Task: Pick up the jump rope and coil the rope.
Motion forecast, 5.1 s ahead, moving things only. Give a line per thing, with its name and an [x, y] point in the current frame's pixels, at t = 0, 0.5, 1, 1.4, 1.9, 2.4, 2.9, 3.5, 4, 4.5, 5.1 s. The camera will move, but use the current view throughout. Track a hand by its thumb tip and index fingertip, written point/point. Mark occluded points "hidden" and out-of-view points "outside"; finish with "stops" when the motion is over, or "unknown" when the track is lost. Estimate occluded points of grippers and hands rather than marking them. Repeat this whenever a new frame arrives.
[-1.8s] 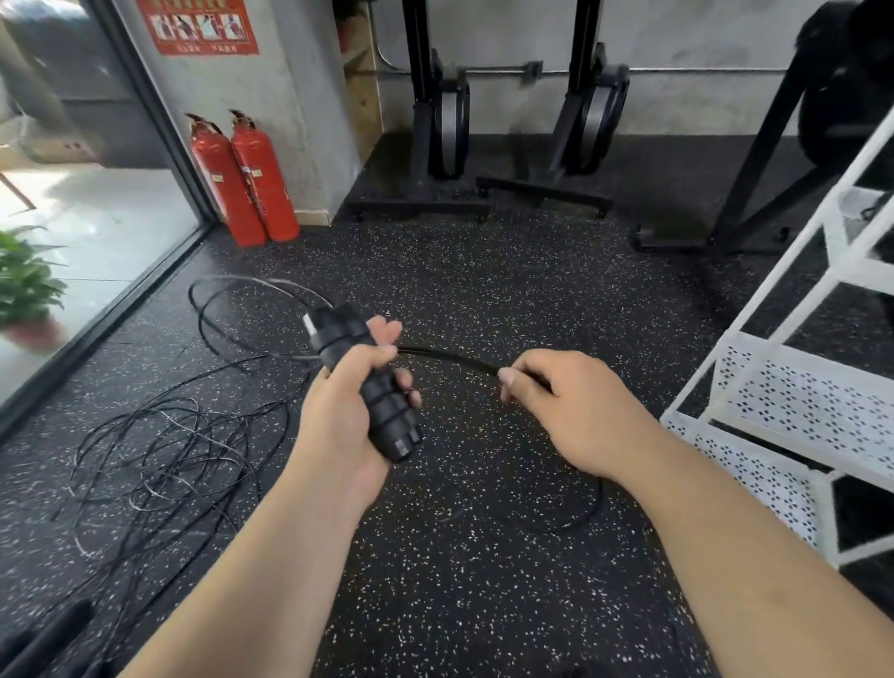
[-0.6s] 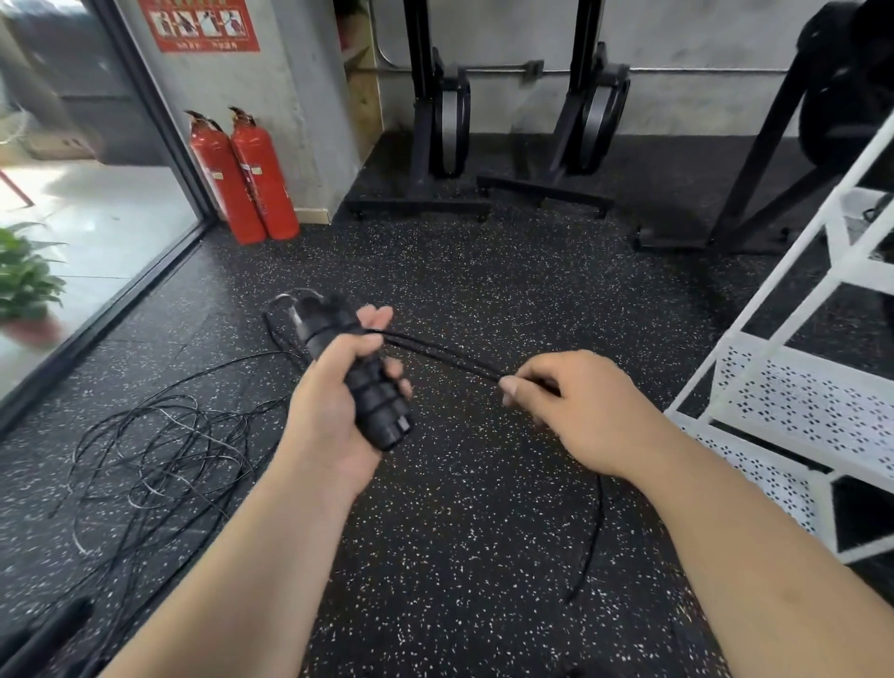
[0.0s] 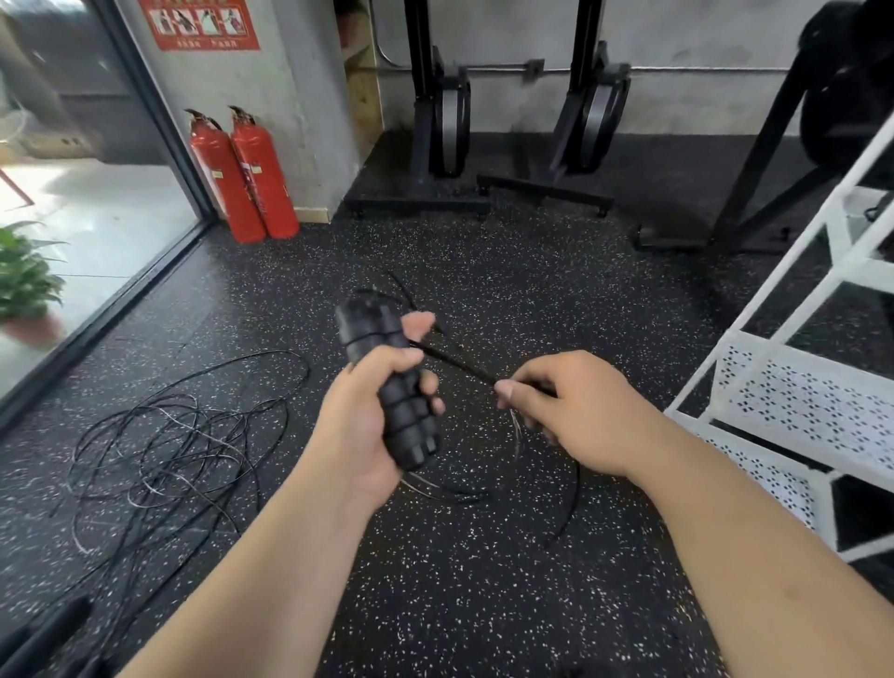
black jump rope: [391, 380] [452, 417] [402, 423] [450, 414] [446, 403] [412, 396] [394, 394] [398, 400] [492, 393] [496, 431] [476, 424]
left hand: [429, 363]/[437, 324] [495, 401]/[506, 364] [440, 432]/[431, 406] [456, 435]/[462, 370] [479, 424]/[471, 396] [416, 327]/[428, 349] [406, 361]/[401, 361] [409, 360]/[428, 345] [508, 437]/[450, 329] [492, 450]/[468, 415] [498, 444]/[458, 410]
right hand: [500, 380]/[508, 409] [495, 390]/[502, 410] [528, 387]/[539, 410] [512, 417]/[524, 388] [511, 357]/[504, 370] [452, 382]/[437, 383] [443, 397]/[421, 373] [416, 429]/[412, 382] [518, 368]/[522, 395] [505, 381]/[504, 430] [501, 373]/[497, 414]

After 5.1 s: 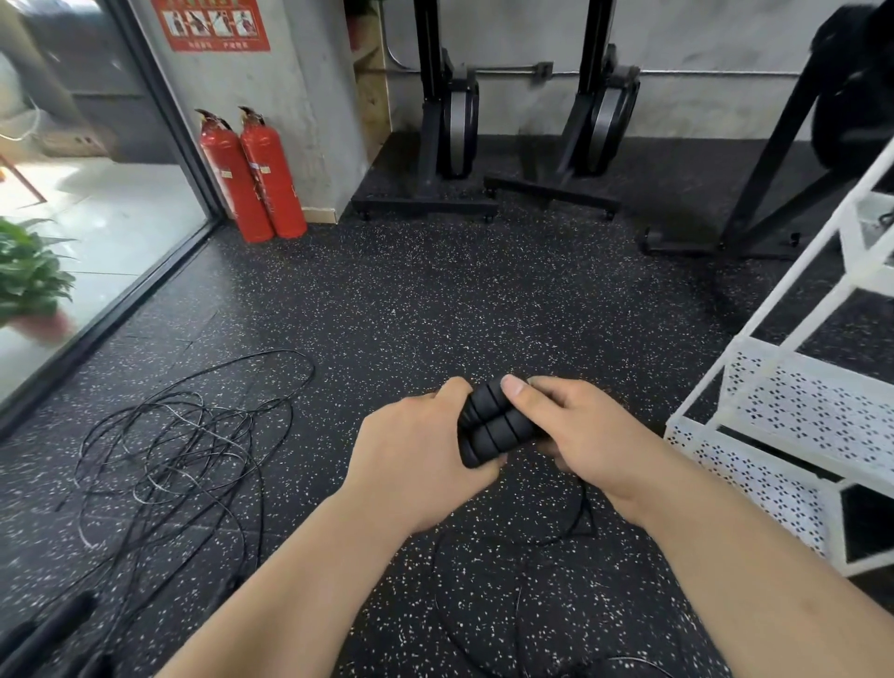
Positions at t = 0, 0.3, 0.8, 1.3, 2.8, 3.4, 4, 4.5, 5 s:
black jump rope: [482, 426] [439, 402] [412, 425] [511, 514] [475, 454] [499, 471] [560, 480] [456, 390] [486, 466]
left hand: [504, 447]/[464, 413] [452, 425]/[426, 406] [422, 446]/[392, 429] [499, 535]/[499, 494] [468, 472]/[454, 437] [484, 495]/[476, 460] [606, 547]/[561, 444] [483, 416]/[450, 393] [472, 487]/[480, 450]
right hand: [509, 376]/[504, 417] [525, 374]/[520, 420] [474, 430]/[481, 434] [519, 455]/[524, 455] [492, 425]/[506, 426] [509, 427]/[527, 426] [551, 401]/[559, 433] [507, 418]/[507, 435] [510, 427]/[513, 426]

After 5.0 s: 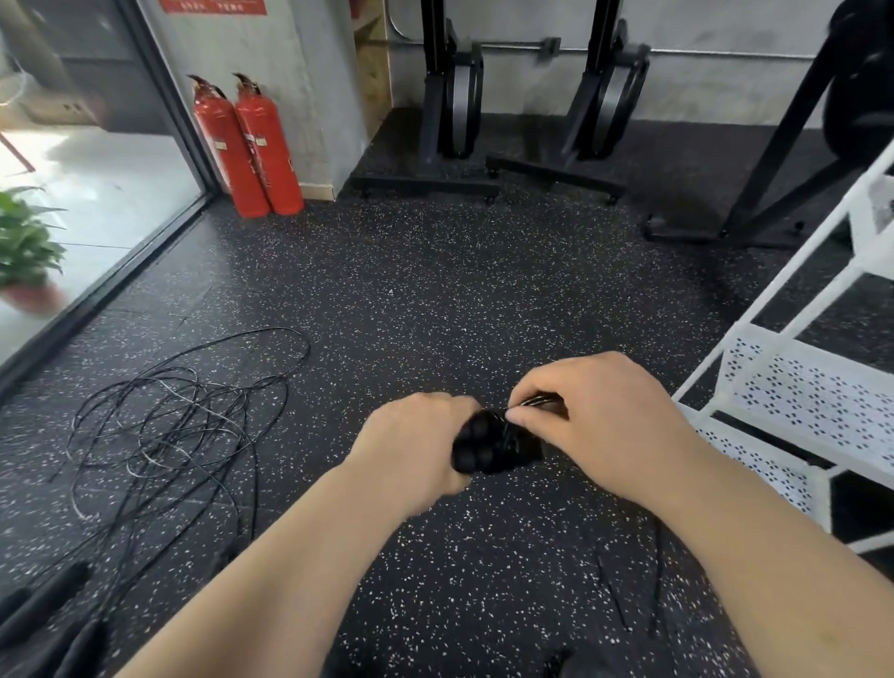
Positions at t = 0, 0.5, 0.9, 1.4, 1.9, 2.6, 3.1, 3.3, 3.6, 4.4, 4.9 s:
black jump rope: [482, 443] [552, 469] [506, 373] [458, 378] [509, 464] [558, 415] [506, 372] [469, 377] [478, 408] [558, 449] [516, 357]
left hand: [467, 464]/[476, 428] [537, 513]/[544, 463] [543, 412]/[520, 377] [483, 409]/[440, 373] [486, 478]/[519, 434] [542, 484]/[545, 404] [528, 410]/[483, 362] [499, 405]/[446, 366] [484, 443]/[466, 389] [518, 494]/[536, 419] [521, 401]/[497, 344]
right hand: [508, 404]/[510, 403] [546, 398]/[559, 421] [540, 390]/[517, 393] [518, 405]/[525, 419] [516, 447]/[547, 421] [554, 389]/[557, 408] [541, 408]/[550, 441] [522, 416]/[545, 450] [523, 423]/[521, 428] [555, 384]/[553, 401] [538, 372]/[540, 409]

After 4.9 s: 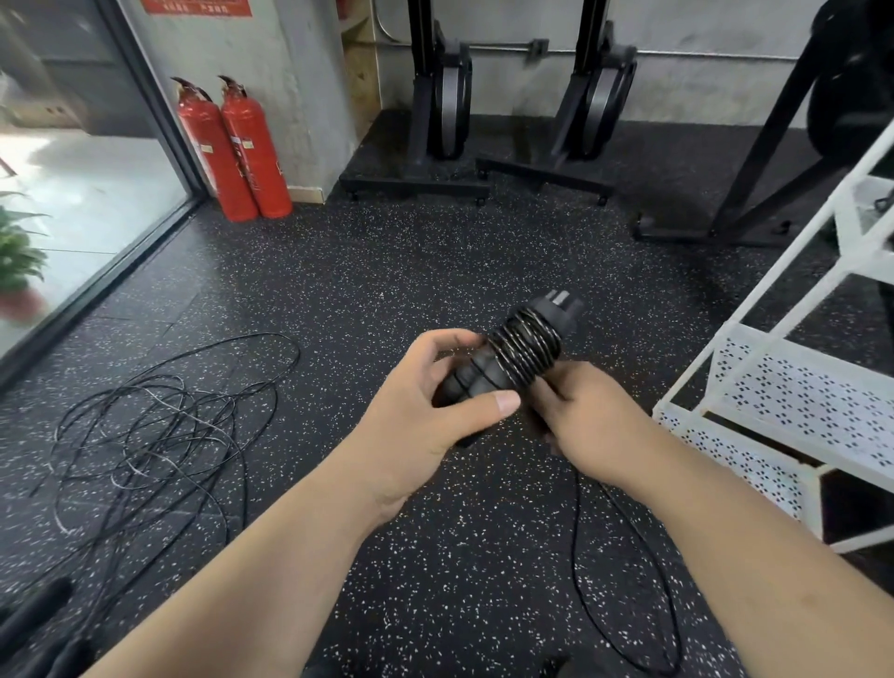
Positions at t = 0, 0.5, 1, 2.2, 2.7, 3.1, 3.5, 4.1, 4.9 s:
black jump rope: [503, 363] [456, 383] [488, 456] [549, 498] [468, 403] [521, 440] [558, 466] [501, 361] [477, 414]
left hand: [508, 409]/[484, 351] [482, 399]/[443, 370] [511, 505]/[495, 432] [538, 545]/[518, 470] [460, 377]/[442, 411] [510, 435]/[505, 427] [527, 475]/[537, 435] [464, 363]/[467, 365] [483, 411]/[467, 383]
right hand: [527, 378]/[528, 417] [503, 414]/[503, 421] [514, 479]/[522, 450] [520, 480]/[554, 450] [506, 449]/[559, 431] [532, 407]/[572, 405] [540, 420]/[561, 418] [501, 397]/[494, 419] [506, 433]/[508, 436]

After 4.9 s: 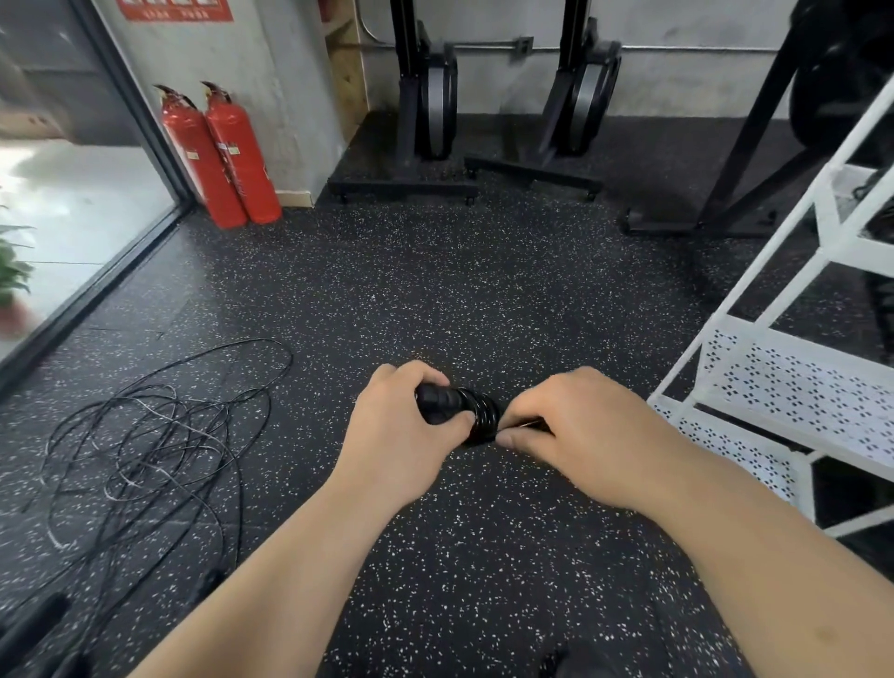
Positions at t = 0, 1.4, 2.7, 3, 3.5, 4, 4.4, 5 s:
black jump rope: [465, 414] [477, 431] [458, 419] [471, 422] [473, 412] [473, 411] [462, 420] [457, 435]
left hand: [472, 411]/[455, 383] [433, 337]/[484, 364] [446, 338]/[481, 361] [470, 356]/[495, 370] [485, 383]/[489, 344] [482, 374]/[488, 338] [474, 382]/[483, 356] [469, 388]/[495, 397]
right hand: [494, 432]/[496, 434] [442, 395]/[471, 380] [476, 370]/[477, 342] [485, 369]/[492, 357] [494, 361]/[499, 355] [499, 358]/[495, 345] [502, 369]/[484, 351] [498, 398]/[494, 399]

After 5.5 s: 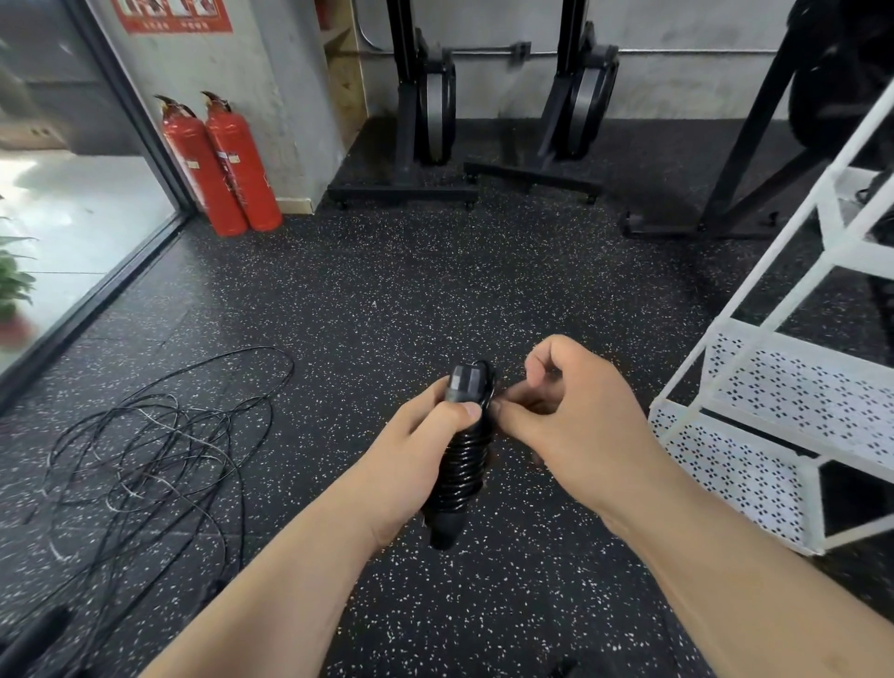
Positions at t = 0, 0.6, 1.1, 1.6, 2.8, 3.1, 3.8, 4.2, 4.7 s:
black jump rope: [460, 450] [464, 446] [472, 440] [470, 433] [464, 449] [463, 448] [441, 427] [444, 427] [521, 414]
left hand: [472, 411]/[499, 408] [474, 410]/[498, 403] [476, 388]/[492, 382] [456, 377]/[476, 389] [468, 401]/[481, 399] [467, 399]/[479, 403] [455, 343]/[462, 374] [446, 338]/[453, 371] [494, 350]/[529, 365]
right hand: [493, 409]/[533, 391] [488, 407]/[523, 391] [483, 393]/[483, 375] [476, 381]/[470, 365] [480, 411]/[485, 399] [480, 405]/[481, 399] [469, 398]/[477, 375] [477, 380]/[474, 373] [559, 369]/[543, 349]

